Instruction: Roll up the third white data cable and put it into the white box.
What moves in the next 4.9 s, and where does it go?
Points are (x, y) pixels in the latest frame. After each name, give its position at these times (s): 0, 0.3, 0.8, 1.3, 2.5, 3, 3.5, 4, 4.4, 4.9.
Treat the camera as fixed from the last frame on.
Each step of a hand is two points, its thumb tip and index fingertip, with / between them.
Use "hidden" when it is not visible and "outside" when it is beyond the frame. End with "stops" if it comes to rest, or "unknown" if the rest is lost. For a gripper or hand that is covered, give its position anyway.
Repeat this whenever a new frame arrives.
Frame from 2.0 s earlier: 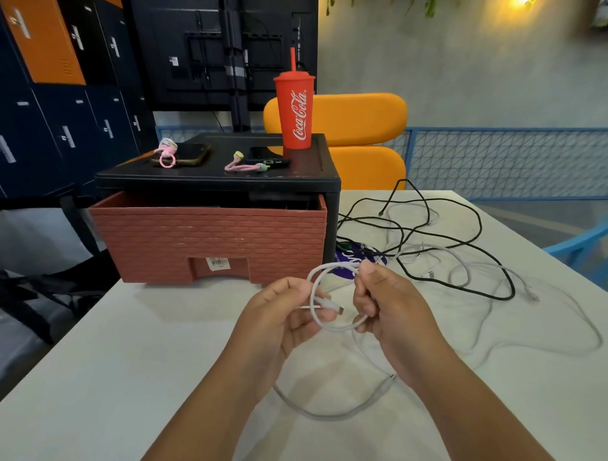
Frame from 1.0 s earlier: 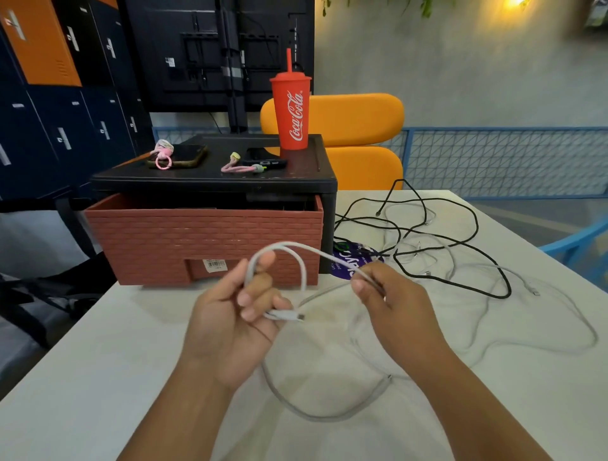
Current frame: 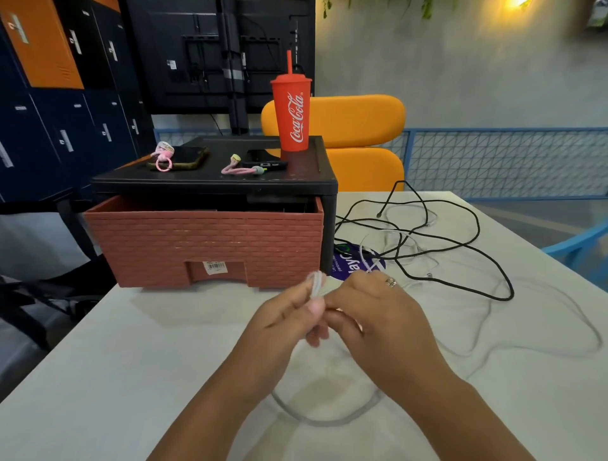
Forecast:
white data cable: (316, 287) (326, 295) (326, 288) (271, 265) (327, 311) (320, 307) (287, 274) (253, 269) (262, 283) (301, 291)
left hand: (329, 307)/(343, 282) (299, 283)/(327, 292) (290, 268)/(302, 299) (231, 257)/(242, 265) (319, 305)/(348, 313) (300, 281)/(305, 316) (259, 254)/(288, 264) (204, 248)/(237, 249) (246, 261)/(268, 239) (304, 282)/(321, 298)
right hand: (322, 306)/(320, 313) (357, 265)/(339, 249) (335, 283)/(333, 309) (381, 256)/(372, 243) (337, 280)/(331, 263) (330, 282)/(332, 312) (388, 256)/(379, 250) (326, 306)/(325, 315) (307, 368)/(280, 352) (307, 326)/(293, 342)

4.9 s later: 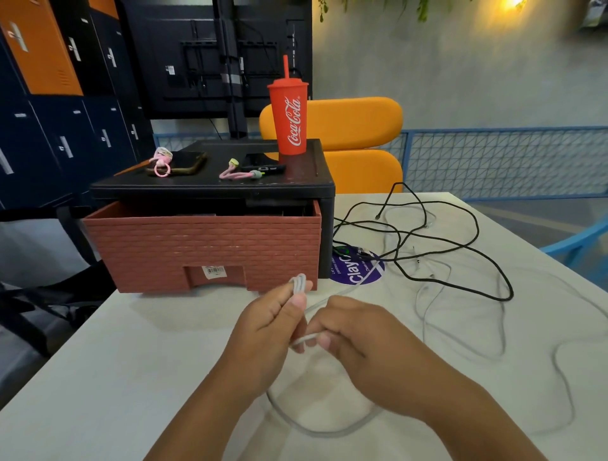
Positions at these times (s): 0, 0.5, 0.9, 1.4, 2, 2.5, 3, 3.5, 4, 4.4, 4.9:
white data cable: (299, 295) (323, 367) (325, 312) (322, 324) (316, 320) (322, 319) (302, 300) (305, 295) (273, 296) (311, 302) (313, 299)
left hand: (302, 286)/(319, 301) (316, 310)/(335, 339) (314, 293)/(322, 305) (298, 276)/(303, 314) (285, 272)/(299, 311) (290, 276)/(300, 314) (263, 266)/(280, 305) (292, 274)/(305, 284) (255, 267)/(265, 263) (279, 270)/(289, 303) (293, 269)/(298, 305)
right hand: (305, 330)/(292, 346) (309, 305)/(311, 321) (341, 273)/(345, 306) (344, 278)/(336, 288) (329, 282)/(323, 281) (333, 307)/(309, 282) (298, 313)/(295, 304) (308, 323)/(304, 305) (317, 357)/(305, 347) (351, 278)/(348, 277) (308, 304)/(308, 290)

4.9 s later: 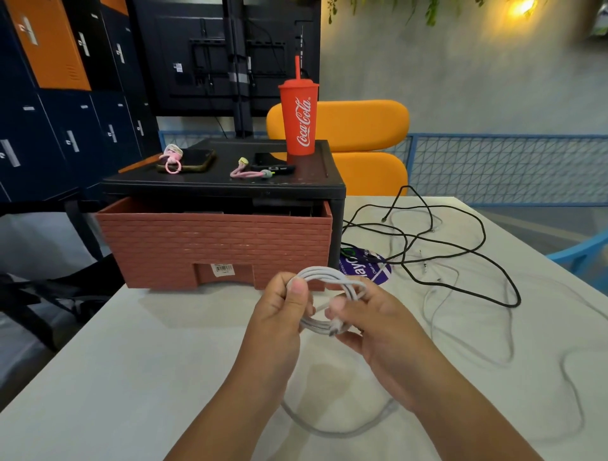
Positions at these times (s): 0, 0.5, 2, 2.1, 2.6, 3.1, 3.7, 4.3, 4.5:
white data cable: (326, 299) (316, 288) (387, 329) stops
red-brown plastic drawer: (217, 247) (217, 247) (217, 247) (217, 247) (217, 247) (217, 247) (215, 256) (163, 347) (146, 384)
left hand: (306, 269)/(311, 305) (290, 270)/(309, 293) (323, 310)/(330, 305) (325, 311)/(332, 307) (288, 280)/(296, 275) (241, 214)/(252, 210) (246, 220)/(247, 226) (204, 314)/(185, 327) (185, 359)/(174, 363)
right hand: (320, 304)/(321, 290) (318, 301)/(315, 294) (415, 301)/(405, 294) (398, 283)/(393, 269) (358, 219)/(334, 185) (319, 188)/(310, 157) (328, 191)/(303, 175) (313, 183)/(302, 172) (309, 184)/(302, 172)

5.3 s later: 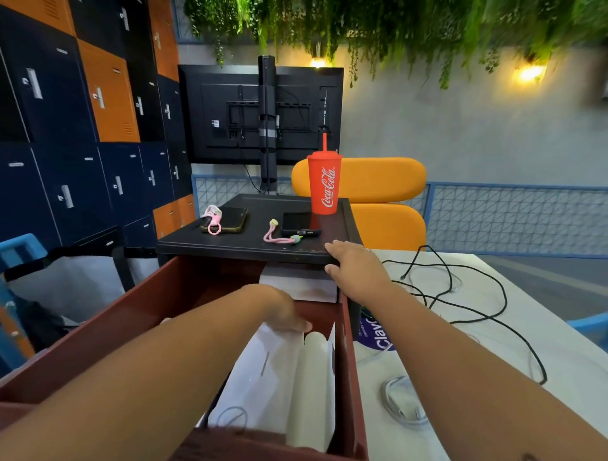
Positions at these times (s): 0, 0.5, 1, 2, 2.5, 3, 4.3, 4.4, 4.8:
red-brown plastic drawer: (209, 409) (209, 409) (209, 409) (209, 409) (209, 409) (181, 445) (248, 316) (247, 317) (250, 400)
white cardboard box: (277, 385) (274, 376) (285, 271) outside outside stops
left hand: (312, 324)/(285, 319) (305, 314)/(290, 314) (248, 202)/(245, 234) outside (317, 457)/(296, 399) (258, 432)/(209, 450) (291, 286)/(281, 272) (290, 290)/(281, 263) (327, 360)/(316, 313)
right hand: (326, 260)/(326, 236) (323, 261)/(326, 237) (401, 258)/(380, 244) outside (416, 329)/(410, 294) (333, 253)/(335, 241) (338, 256)/(335, 240) (342, 267)/(341, 242) (443, 403)/(435, 391)

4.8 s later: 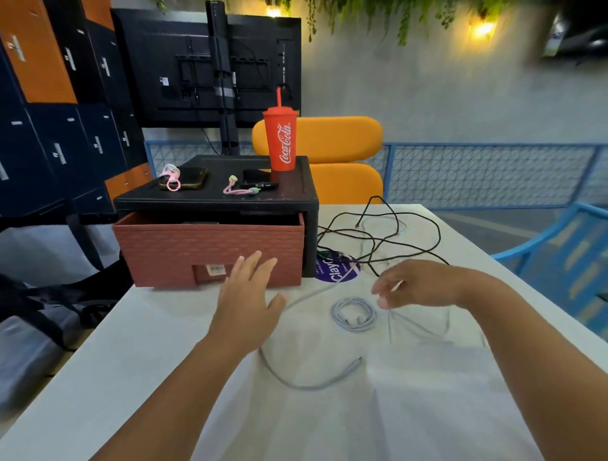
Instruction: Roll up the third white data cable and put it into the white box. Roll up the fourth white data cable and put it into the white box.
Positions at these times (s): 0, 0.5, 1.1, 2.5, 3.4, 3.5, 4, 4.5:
white data cable: (353, 314) (353, 314) (353, 314) (316, 274) (242, 267) stops
white data cable: (280, 378) (280, 378) (280, 378) (280, 378) (280, 378) (280, 378) (280, 378) (266, 346)
white cardboard box: (442, 404) (442, 403) (309, 277) (264, 269) (247, 271) (238, 272) (230, 279) (223, 274)
left hand: (284, 285)/(274, 250) (341, 328)/(336, 292) (274, 304)/(263, 234) (242, 300)/(228, 247) (222, 301)/(206, 241) (210, 299)/(190, 238) (204, 287)/(181, 255) (197, 285)/(180, 266)
right hand: (374, 304)/(370, 299) (425, 344)/(431, 344) (325, 214)/(321, 219) (343, 271)/(338, 256) (325, 292)/(319, 278) (318, 299)/(314, 281) (282, 335)/(278, 306) (292, 366)/(292, 364)

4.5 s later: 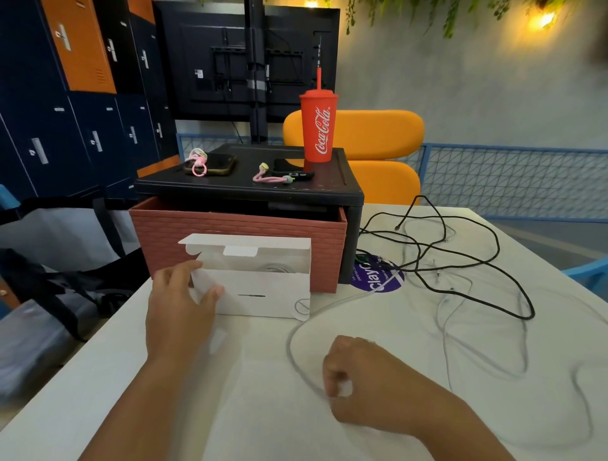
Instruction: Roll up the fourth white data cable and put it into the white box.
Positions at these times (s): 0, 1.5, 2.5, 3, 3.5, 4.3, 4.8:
white data cable: (295, 366) (277, 247) (330, 332) (323, 266) (347, 259) (377, 379) (300, 321)
left hand: (217, 283)/(200, 260) (252, 276)/(285, 253) (308, 316)/(327, 300) (266, 294)/(268, 310) (273, 288)/(272, 311) (291, 310)/(305, 303) (263, 279)/(312, 281)
right hand: (326, 396)/(326, 392) (346, 327)/(340, 290) (384, 315)/(367, 311) (382, 287)/(377, 292) (422, 300)/(415, 312) (518, 273)/(500, 247) (358, 302)/(344, 269)

